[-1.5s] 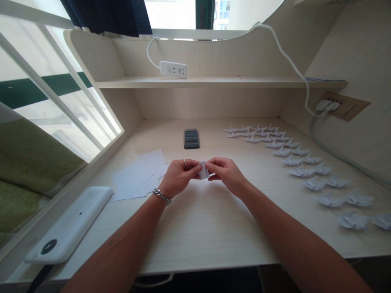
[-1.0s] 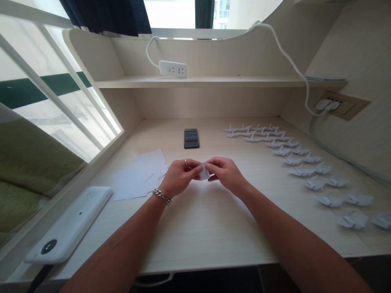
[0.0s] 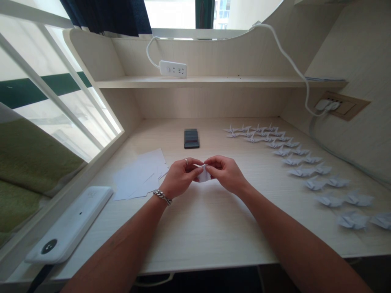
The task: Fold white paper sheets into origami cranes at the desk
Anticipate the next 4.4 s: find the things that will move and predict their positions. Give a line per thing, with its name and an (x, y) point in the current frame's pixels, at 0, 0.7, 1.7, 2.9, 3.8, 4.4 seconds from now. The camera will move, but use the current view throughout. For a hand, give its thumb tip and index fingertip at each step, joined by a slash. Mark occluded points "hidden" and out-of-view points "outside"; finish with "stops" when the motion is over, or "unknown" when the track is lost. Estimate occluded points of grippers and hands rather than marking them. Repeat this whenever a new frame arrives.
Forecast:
partly folded white origami paper: (203, 173) (203, 173) (204, 172) (205, 163) (198, 166) (201, 166)
left hand: (205, 169)/(204, 166) (204, 166)/(202, 166) (202, 165)/(201, 167) (202, 167)/(203, 168) (197, 162)/(195, 155) (200, 169)/(201, 159)

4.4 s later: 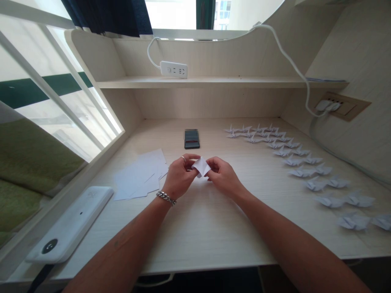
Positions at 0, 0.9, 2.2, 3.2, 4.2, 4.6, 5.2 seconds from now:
partly folded white origami paper: (202, 166) (200, 168) (195, 172) (198, 172) (199, 176) (200, 172) (201, 170)
left hand: (200, 169)/(201, 159) (202, 169)/(205, 165) (202, 169)/(201, 166) (205, 173)/(203, 165) (204, 177)/(202, 178) (203, 170)/(201, 164) (203, 174)/(201, 163)

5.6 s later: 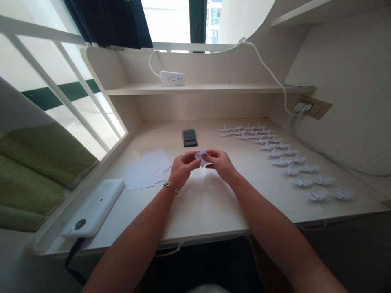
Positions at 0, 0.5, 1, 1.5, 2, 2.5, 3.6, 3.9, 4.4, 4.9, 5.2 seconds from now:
partly folded white origami paper: (202, 158) (203, 159) (202, 162) (201, 162) (200, 163) (199, 163) (201, 170) (201, 173) (200, 165) (199, 160) (200, 159)
left hand: (201, 160)/(200, 154) (200, 159)/(201, 155) (201, 158)/(200, 160) (200, 157)/(199, 160) (201, 161)/(198, 162) (202, 162)/(199, 162) (204, 169)/(202, 170) (204, 168)/(202, 170) (203, 163)/(201, 164) (204, 163)/(201, 159) (203, 163)/(201, 157)
right hand: (202, 155)/(202, 155) (201, 155)/(202, 157) (200, 158)/(202, 162) (200, 158)/(198, 158) (198, 159)/(200, 161) (198, 160)/(199, 161) (206, 155)/(206, 153) (200, 165)/(201, 160) (202, 155)/(202, 154) (200, 161)/(201, 157) (201, 161)/(202, 157)

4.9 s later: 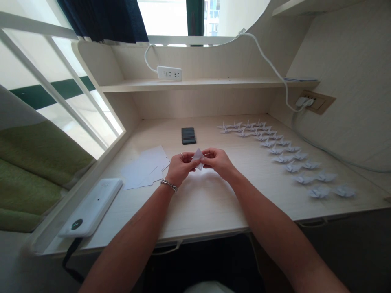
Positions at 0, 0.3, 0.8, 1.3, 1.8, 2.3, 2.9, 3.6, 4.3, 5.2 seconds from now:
left hand: (203, 161)/(200, 156) (202, 161)/(200, 155) (197, 158)/(197, 155) (200, 158)/(195, 150) (198, 158)/(193, 151) (193, 154)/(192, 149) (193, 154)/(192, 149) (199, 154)/(196, 153) (194, 156)/(195, 153) (197, 156)/(198, 151)
right hand: (198, 159)/(200, 155) (199, 159)/(201, 154) (203, 156)/(200, 154) (200, 158)/(205, 156) (198, 161)/(198, 159) (198, 157)/(196, 159) (198, 158)/(198, 160) (197, 157)/(196, 156) (202, 157)/(197, 154) (203, 152)/(203, 150)

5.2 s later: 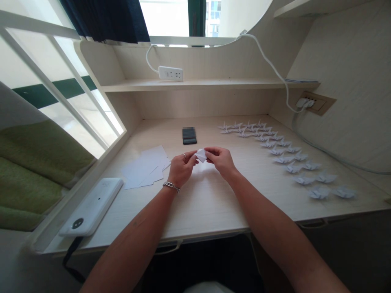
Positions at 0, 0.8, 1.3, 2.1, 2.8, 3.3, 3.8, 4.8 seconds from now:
partly folded white origami paper: (200, 155) (199, 156) (195, 159) (196, 160) (195, 159) (195, 158) (197, 160) (193, 159)
right hand: (204, 152)/(203, 150) (202, 154)/(202, 151) (199, 155)/(198, 156) (201, 161)/(196, 162) (202, 161)/(195, 157) (202, 160)/(198, 156) (207, 156)/(201, 153) (198, 156)/(197, 155)

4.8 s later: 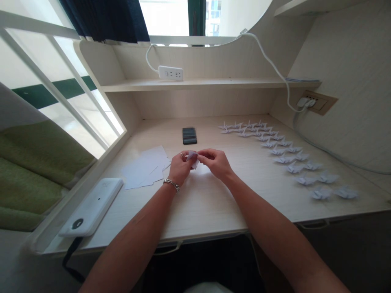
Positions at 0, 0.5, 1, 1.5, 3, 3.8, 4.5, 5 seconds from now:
partly folded white origami paper: (193, 159) (194, 159) (195, 160) (198, 159) (196, 158) (200, 157) stops
left hand: (199, 155)/(196, 154) (200, 155)/(200, 156) (204, 159)/(202, 158) (205, 160)/(202, 152) (199, 161)/(199, 152) (199, 153)/(198, 153) (199, 155)/(200, 153) (201, 157)/(202, 154)

